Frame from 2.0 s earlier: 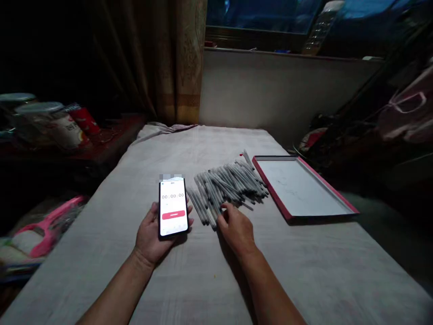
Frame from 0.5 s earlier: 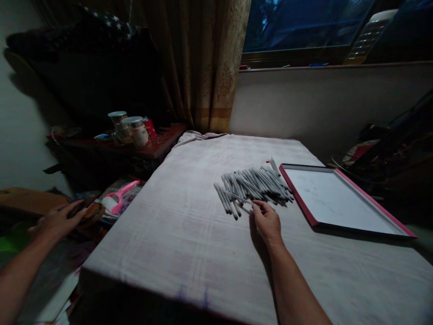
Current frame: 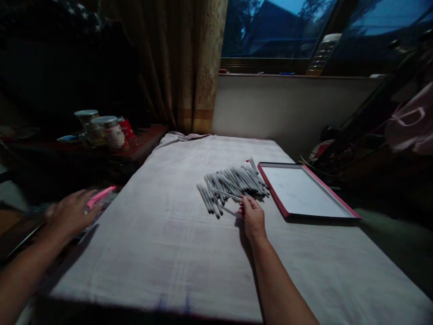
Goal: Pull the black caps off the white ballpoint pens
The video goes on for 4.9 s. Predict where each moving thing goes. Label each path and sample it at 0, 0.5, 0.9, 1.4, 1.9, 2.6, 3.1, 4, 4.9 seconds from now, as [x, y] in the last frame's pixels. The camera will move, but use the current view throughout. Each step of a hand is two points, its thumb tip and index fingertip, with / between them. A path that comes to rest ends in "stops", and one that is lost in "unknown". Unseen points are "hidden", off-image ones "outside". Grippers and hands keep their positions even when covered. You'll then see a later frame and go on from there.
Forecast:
white ballpoint pen: [233, 197] [229, 198] [227, 201] [226, 201] [227, 201] [228, 202] [227, 203] [226, 202] [222, 202]
small black pen cap: hidden hidden hidden hidden [241, 198] [242, 199] [241, 200] [241, 199] [239, 207]
left hand: [119, 198]/[114, 191] [224, 203]/[223, 202] [223, 205]/[221, 205] [223, 206]/[221, 206] [223, 205]/[220, 208] [223, 205]/[221, 207] [223, 206]/[220, 208] [222, 206]/[220, 207] [219, 203]/[215, 206]
right hand: [242, 195]/[240, 197] [242, 190]/[240, 195] [240, 193]/[241, 204] [240, 198]/[238, 202] [242, 198]/[238, 200] [242, 198]/[240, 206] [242, 200]/[238, 202] [242, 202]/[238, 202] [241, 210]/[236, 209]

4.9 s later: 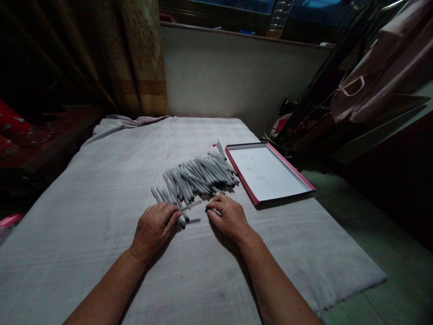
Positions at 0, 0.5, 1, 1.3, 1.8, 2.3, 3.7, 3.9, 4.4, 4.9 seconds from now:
white ballpoint pen: [185, 209] [189, 209] [121, 210] [80, 216] [13, 261] [107, 240] [145, 210] [140, 224] [131, 215] [131, 215]
white ballpoint pen: hidden hidden hidden hidden hidden hidden [177, 211] [177, 211] [177, 210] [182, 198]
thin pen refill: hidden hidden [196, 194] [162, 207] hidden hidden hidden hidden hidden hidden
left hand: [181, 213]/[178, 215] [183, 215]/[180, 215] [134, 206]/[133, 204] [131, 206]/[134, 205] [130, 209]/[132, 206] [139, 212]/[135, 196] [149, 212]/[152, 207] [143, 212]/[150, 206] [145, 211]/[153, 199] [151, 216]/[156, 201]
right hand: [210, 210]/[205, 210] [206, 205]/[201, 208] [211, 196]/[212, 196] [177, 217]/[171, 217] [169, 225]/[168, 228] [176, 221]/[175, 223] [200, 209]/[193, 206] [199, 211]/[194, 210] [180, 227]/[185, 224] [199, 206]/[196, 208]

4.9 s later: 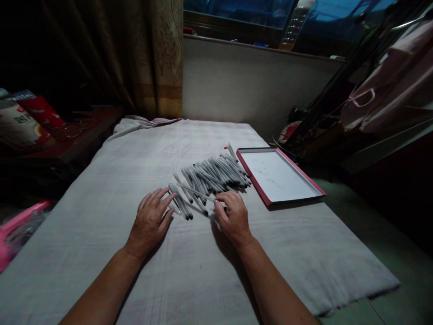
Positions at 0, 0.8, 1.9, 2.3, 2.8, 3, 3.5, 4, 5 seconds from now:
white ballpoint pen: [199, 194] [193, 209] [194, 209] [193, 212] stops
left hand: [171, 209]/[175, 195] [177, 216]/[176, 211] [178, 217]/[176, 215] [178, 218]/[174, 229] stops
right hand: [216, 201]/[212, 204] [215, 200]/[213, 213] [216, 201]/[214, 210] [215, 203]/[211, 206] [213, 203]/[211, 205] [213, 203]/[211, 207] [214, 204]/[211, 205] [214, 206]/[211, 205] [218, 205]/[215, 203]

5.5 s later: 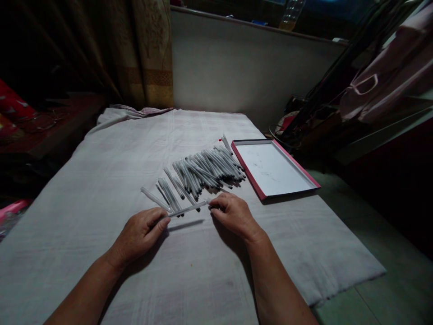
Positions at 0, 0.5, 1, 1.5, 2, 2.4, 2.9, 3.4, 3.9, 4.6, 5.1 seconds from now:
white ballpoint pen: [185, 209] [186, 209] [155, 189] [172, 201] [181, 215] [189, 196] [160, 203] [171, 215] hidden hidden hidden
white ballpoint pen: hidden hidden hidden hidden hidden hidden hidden hidden [176, 200] [195, 186] [193, 205]
small black pen cap: hidden hidden hidden hidden hidden hidden hidden hidden hidden [223, 188] [212, 200]
left hand: [169, 219]/[166, 225] [168, 219]/[165, 223] [143, 201]/[143, 201] [160, 211]/[161, 207] [165, 220]/[162, 225] [146, 201]/[148, 197] [152, 205]/[152, 192] [163, 212]/[174, 200] [161, 205]/[166, 195] [167, 199]/[172, 188] [181, 214]/[180, 208]
right hand: [214, 209]/[208, 207] [210, 202]/[207, 204] [213, 196]/[212, 196] [198, 206]/[194, 202] [197, 206]/[204, 218] [202, 200]/[196, 198] [169, 211]/[170, 205] [180, 216]/[181, 212] [186, 212]/[185, 209] [223, 186]/[220, 186] [211, 196]/[210, 199]

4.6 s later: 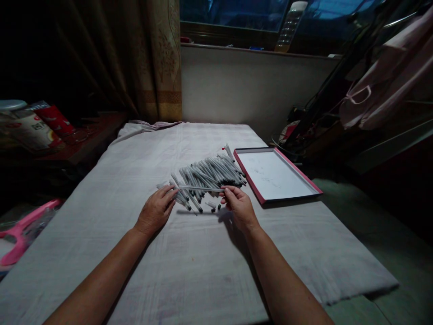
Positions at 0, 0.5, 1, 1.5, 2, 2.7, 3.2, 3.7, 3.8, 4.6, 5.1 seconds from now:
white ballpoint pen: [198, 189] [195, 205] [195, 206] [195, 207] [194, 206] [194, 207] stops
small black pen cap: [223, 190] [213, 201] [211, 200] [211, 202] [212, 200] [211, 201] [212, 203] [212, 204] [212, 205] [218, 204] [217, 206]
left hand: [174, 200]/[178, 191] [185, 213]/[184, 207] [181, 214]/[180, 213] [182, 215]/[182, 212] [181, 213]/[180, 215] stops
right hand: [222, 188]/[221, 189] [211, 197]/[211, 201] [210, 199]/[212, 206] [209, 198]/[212, 208] [209, 202]/[209, 198] [209, 202]/[211, 204] [209, 204]/[210, 204] [211, 204]/[212, 204] [213, 204]/[212, 204] [220, 203]/[216, 201] [213, 203]/[211, 207]

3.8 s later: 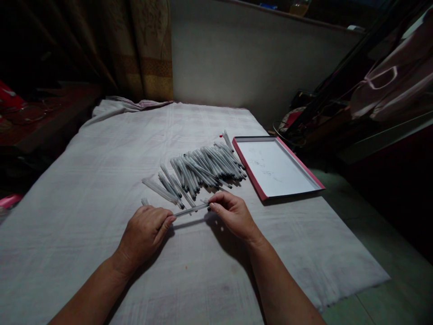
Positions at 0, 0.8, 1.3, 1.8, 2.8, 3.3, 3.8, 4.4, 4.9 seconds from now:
white ballpoint pen: [189, 210] [184, 208] [188, 210] [141, 184] [184, 214] [214, 188] [170, 208] hidden hidden
left hand: [174, 218]/[171, 222] [172, 216]/[170, 217] [174, 219]/[172, 218] [133, 196]/[132, 195] [175, 221]/[173, 215] [150, 207]/[145, 223] [159, 200]/[159, 194] [169, 210]/[171, 204] [156, 200]/[158, 196]
right hand: [210, 204]/[209, 204] [217, 200]/[212, 198] [209, 203]/[207, 207] [221, 192]/[221, 193] [198, 202]/[200, 220] [224, 188]/[219, 202] [182, 220]/[183, 214] [179, 207]/[184, 206] [194, 193]/[193, 194]

